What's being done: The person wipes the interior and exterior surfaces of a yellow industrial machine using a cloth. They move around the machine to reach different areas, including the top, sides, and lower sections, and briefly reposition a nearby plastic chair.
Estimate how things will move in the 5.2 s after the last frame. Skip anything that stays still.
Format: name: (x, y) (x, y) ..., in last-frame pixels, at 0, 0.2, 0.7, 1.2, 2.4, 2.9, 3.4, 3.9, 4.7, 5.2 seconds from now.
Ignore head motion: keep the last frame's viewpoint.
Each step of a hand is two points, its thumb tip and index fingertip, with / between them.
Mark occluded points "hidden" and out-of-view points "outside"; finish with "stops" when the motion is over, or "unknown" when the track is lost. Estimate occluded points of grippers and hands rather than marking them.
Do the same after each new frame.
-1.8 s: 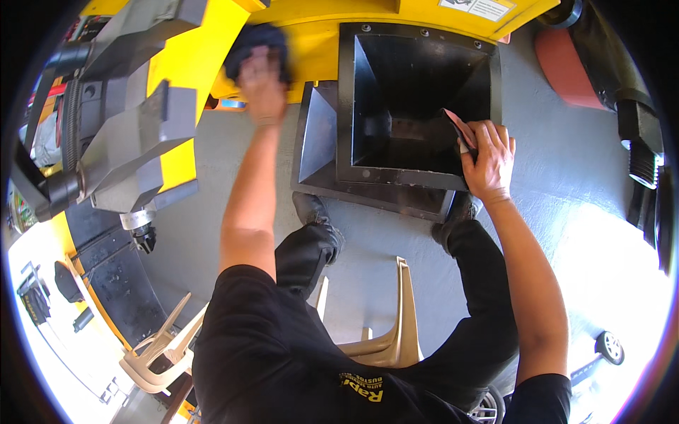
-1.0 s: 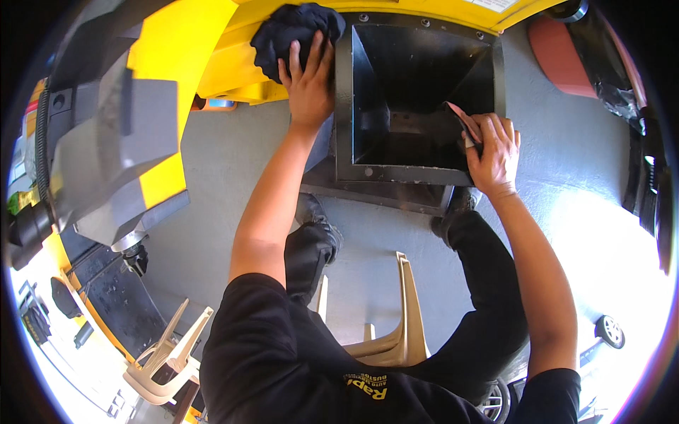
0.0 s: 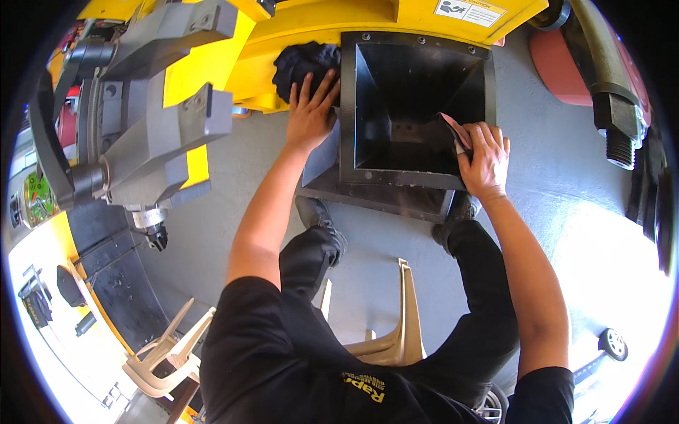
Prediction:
dark navy cleaning cloth: (306, 70) (257, 79) (281, 70) hidden (247, 104) (292, 120) (296, 157) (303, 167) (347, 24) (270, 37)
wide black metal chip tray: (366, 192) (366, 192) (366, 192) (366, 192) (366, 192) (366, 192) (373, 187) (381, 188) (382, 194) (382, 194)
left hand: (333, 107)/(341, 76) (292, 89)/(275, 71) (309, 75)/(286, 62) (222, 75)/(210, 86) (241, 98)/(225, 95) (290, 123)/(288, 120) (292, 165)/(285, 162) (304, 175)/(300, 174) (376, 36)/(360, 11) (260, 39)/(245, 29)
right hand: (464, 148)/(466, 128) (463, 149)/(466, 130) (458, 145)/(461, 126) (468, 151)/(470, 130) (466, 144)/(469, 127) (463, 145)/(465, 126) (453, 140)/(458, 123) (460, 145)/(466, 130) stops

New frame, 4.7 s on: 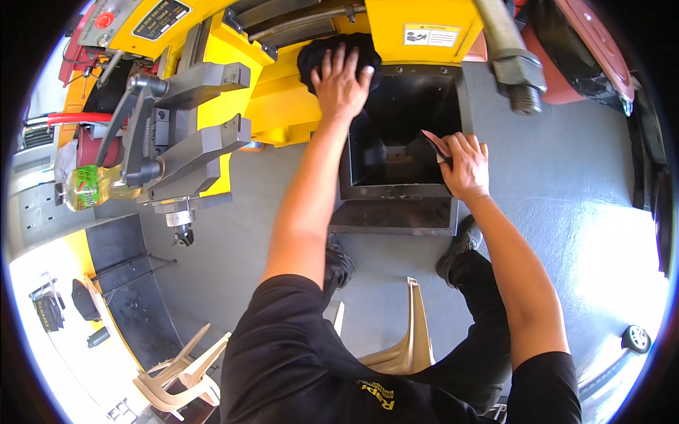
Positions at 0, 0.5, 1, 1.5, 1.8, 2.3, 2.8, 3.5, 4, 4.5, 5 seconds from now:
dark navy cleaning cloth: (337, 59) (275, 75) (287, 67) (298, 110) (261, 134) (227, 76) (208, 97) (200, 64) (214, 106) (205, 88) (221, 177)
bundle of sandpaper pieces and gray rag: (435, 147) (443, 146) (430, 143) (430, 143) (421, 141) (423, 143) (420, 142) (428, 141) stops
left hand: (363, 68)/(347, 46) (267, 76)/(254, 68) (312, 73)/(306, 55) (283, 117)/(283, 99) (259, 116)/(260, 91) (239, 106)/(253, 77) (241, 125)/(211, 88) (243, 82)/(219, 54) (230, 136)/(224, 97) (225, 111)/(208, 71) (228, 207)/(230, 174)
right hand: (445, 161)/(446, 146) (445, 158)/(446, 141) (444, 157)/(445, 140) (441, 156)/(445, 142) (436, 152)/(441, 141) (433, 150)/(433, 138) (435, 151)/(434, 138) (439, 152)/(441, 138) (439, 150)/(444, 135) (441, 152)/(446, 142) (441, 145)/(445, 129)

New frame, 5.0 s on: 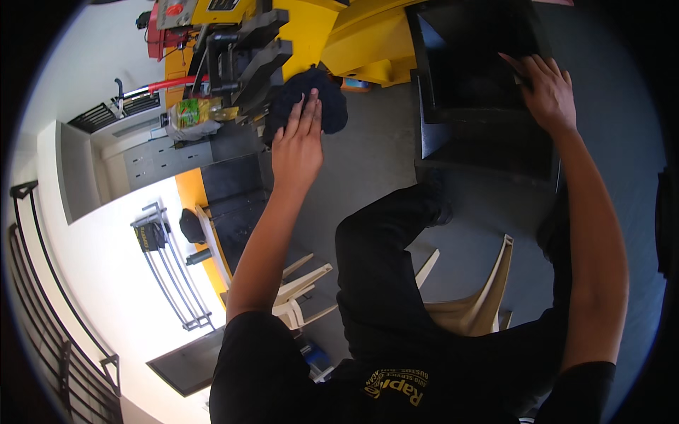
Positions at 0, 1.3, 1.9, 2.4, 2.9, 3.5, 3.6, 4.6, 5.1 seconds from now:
dark navy cleaning cloth: (308, 103) (260, 127) (287, 147) (253, 263) (135, 269) (80, 349) (45, 300) (251, 47) (278, 29)
bundle of sandpaper pieces and gray rag: (515, 69) (526, 69) (532, 78) (438, 194) (80, 270) (82, 251) (104, 270) (193, 104) (211, 69)
left hand: (315, 128)/(316, 100) (293, 131)/(282, 116) (277, 144)/(286, 135) (232, 242)/(254, 236) (104, 245)/(149, 190) (73, 255)/(89, 216) (93, 277)/(102, 254) (175, 110)/(209, 100) (194, 70)/(226, 72)
right hand: (527, 78)/(527, 60) (535, 77)/(533, 60) (537, 85)/(537, 69) (437, 193)/(486, 176) (58, 286)/(81, 241) unknown

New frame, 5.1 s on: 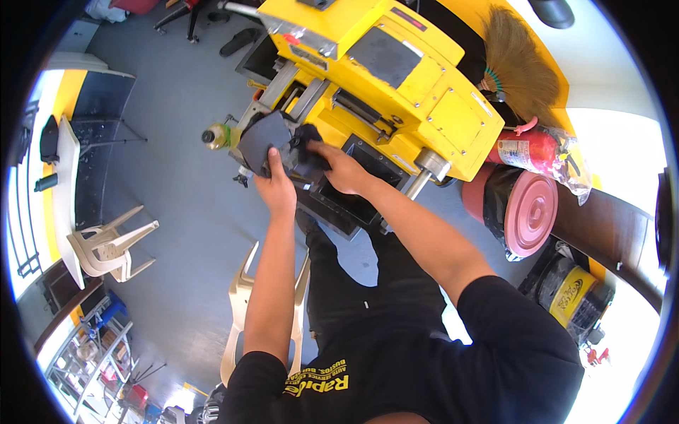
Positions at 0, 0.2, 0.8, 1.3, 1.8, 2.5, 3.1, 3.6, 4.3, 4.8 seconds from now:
dark navy cleaning cloth: (309, 146) (370, 176) (405, 93) (428, 107) (404, 27) (381, 51) (432, 109) (414, 111) (397, 49) (401, 51)
bundle of sandpaper pieces and gray rag: (271, 146) (279, 149) (306, 148) (334, 144) (322, 191) (330, 187) (315, 193) (343, 182) (312, 174) (298, 168)
square gray sandpaper sheet: (383, 56) (383, 56) (367, 61) (365, 117) (353, 163) (363, 162) (350, 168) (382, 159) (347, 145) (333, 137)
left hand: (270, 148)/(270, 147) (279, 153)/(273, 152) (304, 149)/(296, 139) (332, 148)/(333, 136) (314, 197)/(320, 184) (325, 190)/(334, 180) (314, 198)/(318, 183) (334, 186)/(344, 174) (313, 175)/(324, 161) (299, 172)/(309, 158)
right hand: (328, 167)/(311, 144) (379, 154)/(367, 144) (376, 63)/(394, 46) (409, 72)/(409, 72) (374, 27)/(381, 19) (357, 47)/(373, 25) (407, 118)/(433, 88) (395, 125)/(392, 94) (378, 44)/(393, 24) (379, 41)/(397, 23)

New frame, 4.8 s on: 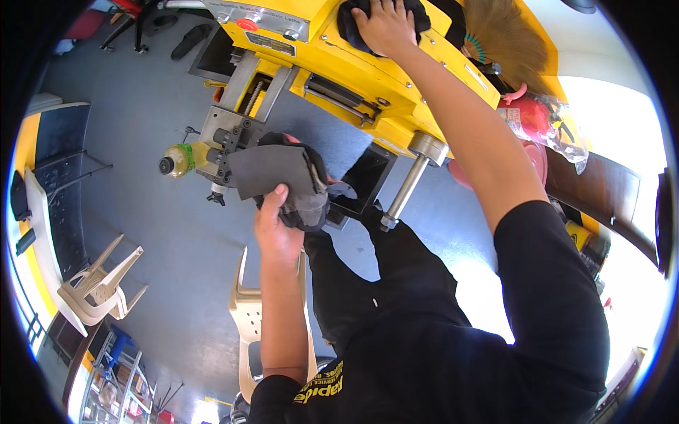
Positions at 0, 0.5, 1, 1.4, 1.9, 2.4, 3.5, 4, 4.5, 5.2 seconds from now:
dark navy cleaning cloth: (382, 21) (364, 18) (402, 31) (449, 89) (453, 94) (454, 102) (441, 59) (471, 91) (466, 104) (463, 121)
bundle of sandpaper pieces and gray rag: (281, 180) (310, 128) (352, 75) (345, 45) (355, 47) (328, 133) (374, 77) (389, 68) (379, 56) (396, 206)
square gray sandpaper sheet: (318, 136) (352, 83) (402, 40) (372, 20) (389, 27) (385, 37) stops
left hand: (283, 186)/(291, 164) (305, 134)/(305, 120) (340, 73)/(346, 68) (341, 43)/(341, 43) (356, 54)/(316, 39) (323, 138)/(315, 127) (380, 58)/(377, 50) (380, 43)/(380, 44) (380, 42)/(371, 30) (393, 204)/(382, 187)
right hand: (356, 12)/outside (337, 15)/outside (372, 46)/(377, 13) (432, 89)/(436, 63) (439, 93)/(443, 69) (439, 103)/(446, 78) (418, 52)/(431, 30) (452, 82)/(469, 64) (451, 99)/(469, 82) (460, 121)/(477, 106)

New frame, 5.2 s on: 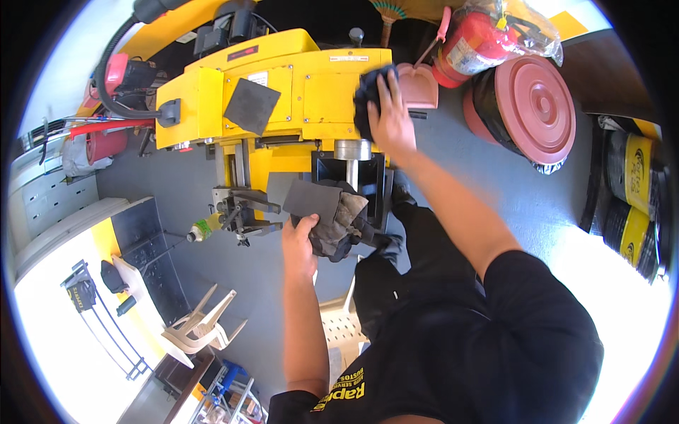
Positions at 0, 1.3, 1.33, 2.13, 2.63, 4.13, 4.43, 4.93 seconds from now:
dark navy cleaning cloth: (375, 102) (278, 36) (270, 37) (222, 41) (247, 51) (234, 76) (251, 56) hidden
bundle of sandpaper pieces and gray rag: (327, 214) (325, 83) (328, 80) (338, 65) stops
left hand: (314, 215)/(312, 203) (323, 89)/(305, 90) (322, 85)/(303, 86) (336, 76)/(318, 76) (338, 77)/(319, 76) (335, 77)/(315, 76) stops
right hand: (372, 104)/(381, 78) (275, 33)/(261, 25) (273, 35)/(256, 28) (211, 44)/(204, 48) (239, 61)/(229, 56) (233, 84)/(214, 86) (252, 58)/(236, 52) (205, 87)/(185, 91)

